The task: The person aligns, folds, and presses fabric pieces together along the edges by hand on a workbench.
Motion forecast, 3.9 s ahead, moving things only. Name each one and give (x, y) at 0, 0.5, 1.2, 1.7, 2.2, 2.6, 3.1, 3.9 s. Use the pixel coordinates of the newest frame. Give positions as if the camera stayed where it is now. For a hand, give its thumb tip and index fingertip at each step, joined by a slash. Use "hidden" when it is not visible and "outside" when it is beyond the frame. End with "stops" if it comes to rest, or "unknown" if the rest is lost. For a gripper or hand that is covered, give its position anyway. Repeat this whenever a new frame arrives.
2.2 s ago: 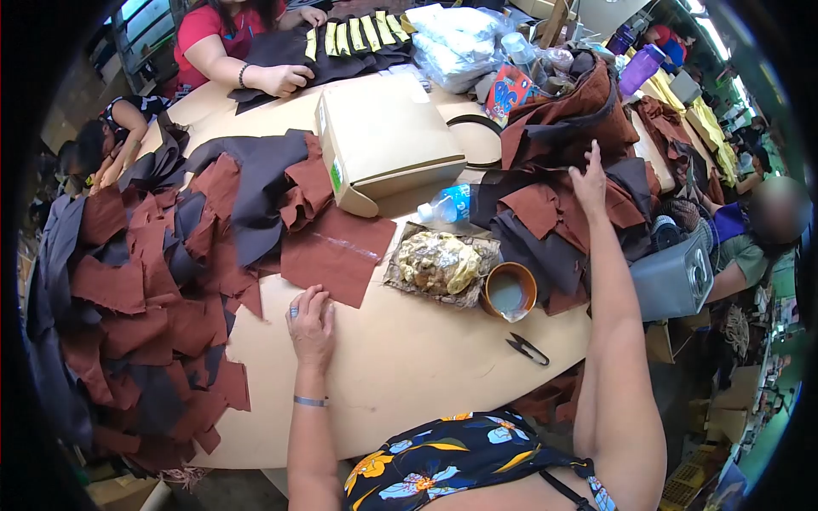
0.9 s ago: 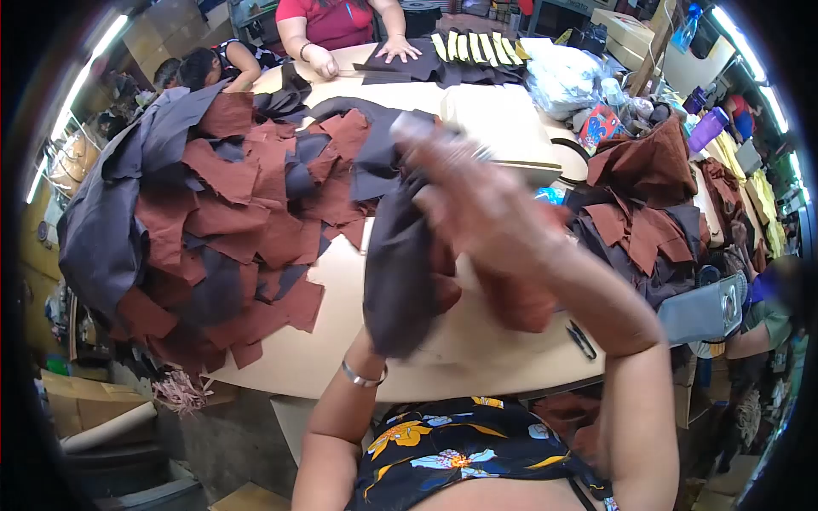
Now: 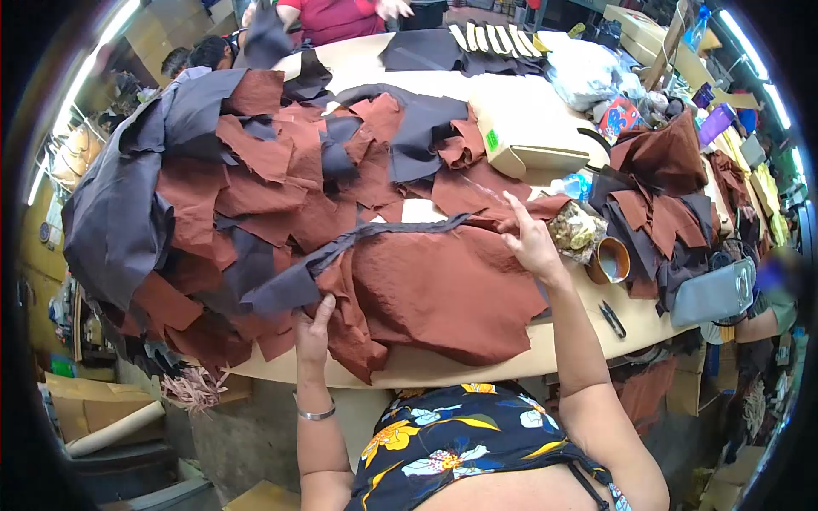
brown and dark navy sewn fabric piece: (415, 287) (410, 284) (407, 291) (414, 290) (419, 279) (426, 278) (412, 283) (405, 304)
left hand: (331, 299)/(322, 286) (318, 269)/(298, 259) (456, 348)/(453, 338) (482, 331)/(479, 326) (381, 243)/(387, 249) (392, 268)/(392, 273) (368, 318)/(367, 316) (384, 325)/(386, 317)
right hand: (504, 238)/(507, 189) (529, 268)/(543, 222) (524, 303)/(529, 257) (524, 303)/(527, 257) (527, 304)/(535, 256) (514, 274)/(536, 225) (519, 253)/(520, 213) (512, 252)/(496, 228)

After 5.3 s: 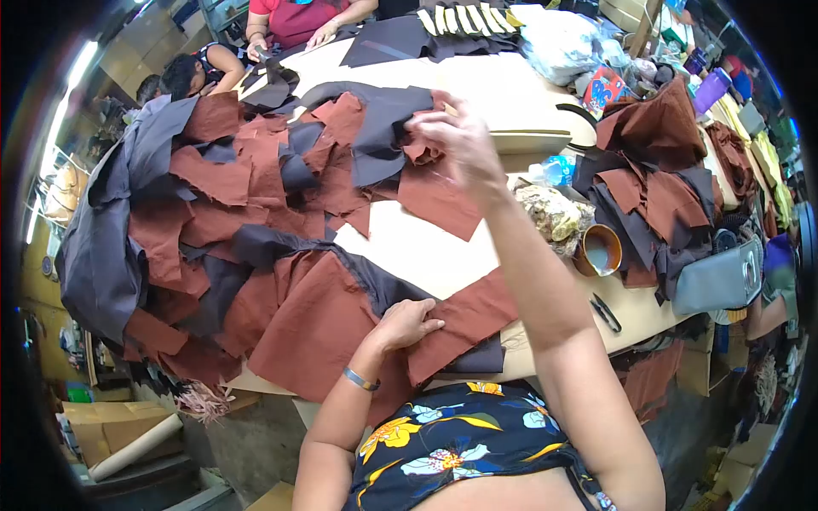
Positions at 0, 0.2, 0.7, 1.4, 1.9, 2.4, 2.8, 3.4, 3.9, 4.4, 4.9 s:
brown and dark navy sewn fabric piece: (364, 313) (366, 312) (356, 315) (315, 261) (337, 276) (336, 275) (351, 271) (348, 276) (347, 271) stops
left hand: (444, 324)/(427, 317) (440, 323)/(425, 316) (439, 314)/(423, 315) (234, 220)/(238, 177) (397, 327)/(403, 299) (426, 322)/(428, 294) (420, 311)/(440, 292) (431, 313)/(452, 297) (428, 312)/(452, 297) (425, 316)/(441, 298) (418, 323)/(430, 306)
right hand: (422, 125)/(423, 95) (415, 222)/(386, 225) (460, 275)/(425, 259) (452, 181)/(405, 141) (516, 290)/(503, 262) (484, 294)/(483, 262) (592, 278)/(605, 252) (601, 292)/(602, 273) (533, 311)/(537, 284) (535, 307)/(538, 281) (530, 308)/(528, 280)

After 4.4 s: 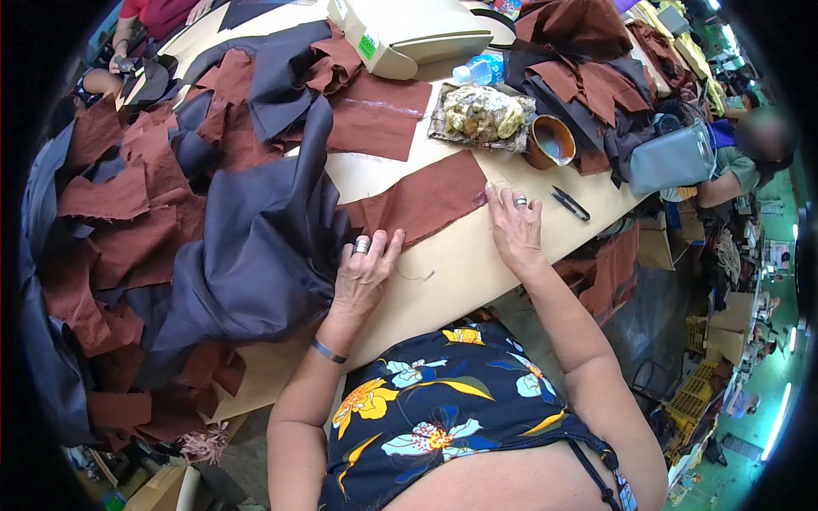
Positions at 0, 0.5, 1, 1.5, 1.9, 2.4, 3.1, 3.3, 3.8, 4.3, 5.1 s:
brown and dark navy sewn fabric piece: (275, 240) (276, 241) (276, 243) (275, 242) (278, 239) (266, 254) (275, 246) (275, 245) (276, 255) stops
left hand: (384, 257)/(396, 231) (380, 267)/(387, 244) (380, 269)/(387, 245) (380, 271)/(382, 256) (379, 271)/(381, 257) (379, 278)/(381, 258) (378, 280)/(380, 263) (375, 280)/(381, 264) (376, 284)/(381, 263) (375, 281)/(379, 269) (364, 281)/(359, 261)
right hand: (499, 213)/(495, 184) (495, 215)/(484, 185) (448, 251)/(442, 218) (439, 253)/(420, 229) (554, 178)/(557, 144) (571, 179)/(569, 156) (437, 256)/(429, 223) (432, 257)/(421, 227) (407, 269)/(380, 247) (406, 265)/(383, 255) (506, 193)/(486, 161)

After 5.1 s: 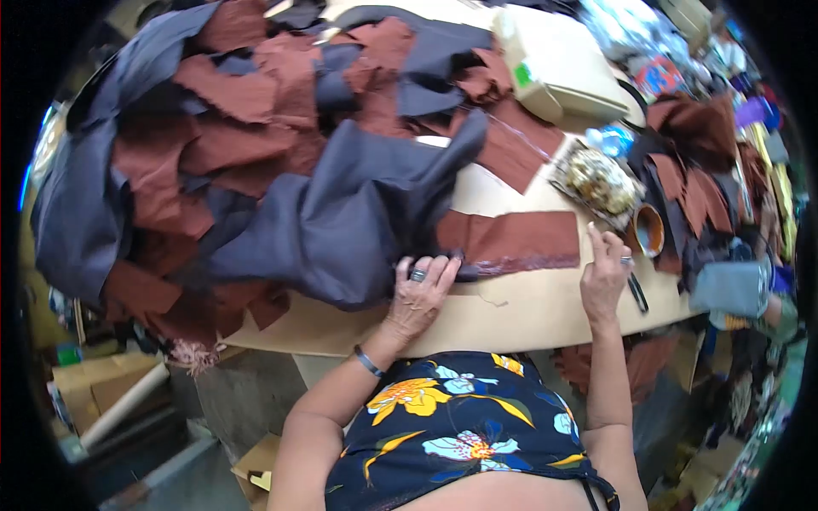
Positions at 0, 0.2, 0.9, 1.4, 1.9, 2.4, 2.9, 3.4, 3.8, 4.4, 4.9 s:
brown and dark navy sewn fabric piece: (377, 224) (381, 230) (493, 125) (408, 252) (408, 254) (429, 251) (443, 249) (426, 247) (432, 242) (438, 246) (430, 247)
left hand: (446, 284)/(450, 265) (482, 302)/(486, 286) (403, 245)/(411, 233) (250, 172)/(268, 156) (489, 272)/(482, 240) (414, 278)/(416, 266) (447, 265)/(465, 233) (470, 276)/(491, 257) (471, 282)/(488, 269) (477, 284)/(485, 279) (478, 285)/(483, 280)
right hand: (596, 261)/(592, 227) (469, 204)/(443, 159) (609, 15)/outside (543, 196)/(556, 138) (531, 221)/(512, 189) (563, 258)/(565, 211) (620, 227)/(609, 166) (579, 236)/(568, 211) (575, 260)/(579, 229) (635, 264)/(646, 238) (587, 274)/(582, 243)

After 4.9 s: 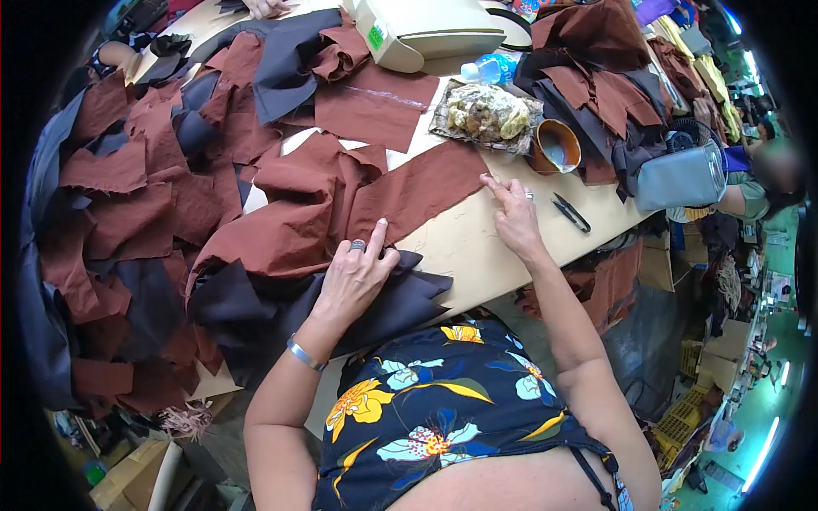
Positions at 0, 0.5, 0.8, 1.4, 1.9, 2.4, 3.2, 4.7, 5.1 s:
left hand: (381, 263)/(384, 256) (377, 264)/(380, 257) (378, 265)/(380, 257) (377, 266)/(378, 259) (377, 266)/(378, 259) (376, 267)/(379, 260) (370, 272)/(378, 259) (369, 288)/(372, 281) (367, 287)/(378, 270)
right hand: (503, 211)/(486, 182) (488, 200)/(485, 176) (483, 208)/(474, 181) (471, 220)/(448, 192) (542, 178)/(545, 149) (569, 184)/(569, 160) (454, 224)/(441, 193) (481, 209)/(475, 180) (465, 236)/(442, 211)

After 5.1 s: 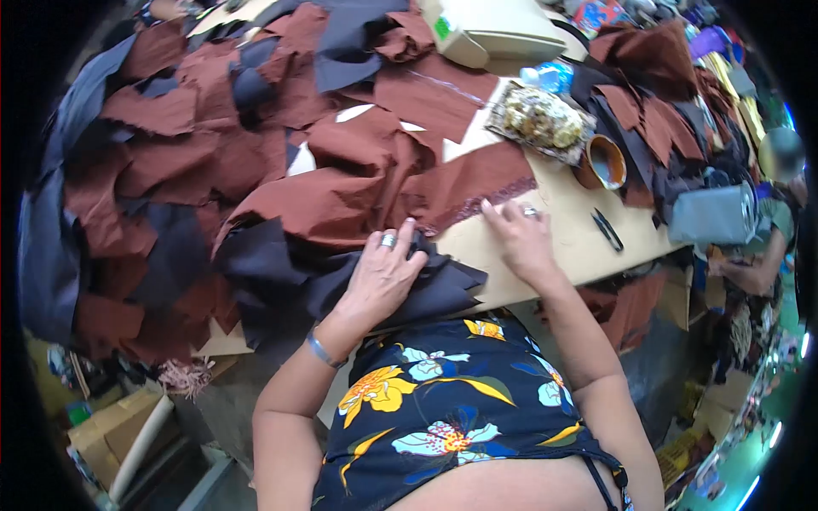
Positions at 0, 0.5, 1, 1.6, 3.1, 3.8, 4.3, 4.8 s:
brown and dark navy sewn fabric piece: (358, 217) (333, 230) hidden hidden hidden hidden hidden hidden
brown and dark navy fabric piece with glue line: (390, 56) (390, 56) (390, 56) (390, 56) (368, 46) (375, 148) (365, 226) (367, 219)
left hand: (404, 268)/(417, 253) (341, 234)/(340, 227) unknown
right hand: (507, 234)/(489, 206) (538, 230)/(548, 185) (537, 229)/(547, 185) (536, 227)/(541, 187) (385, 4)/outside (405, 231)/(367, 204) (431, 117)/(426, 68) (364, 106)/(363, 65)

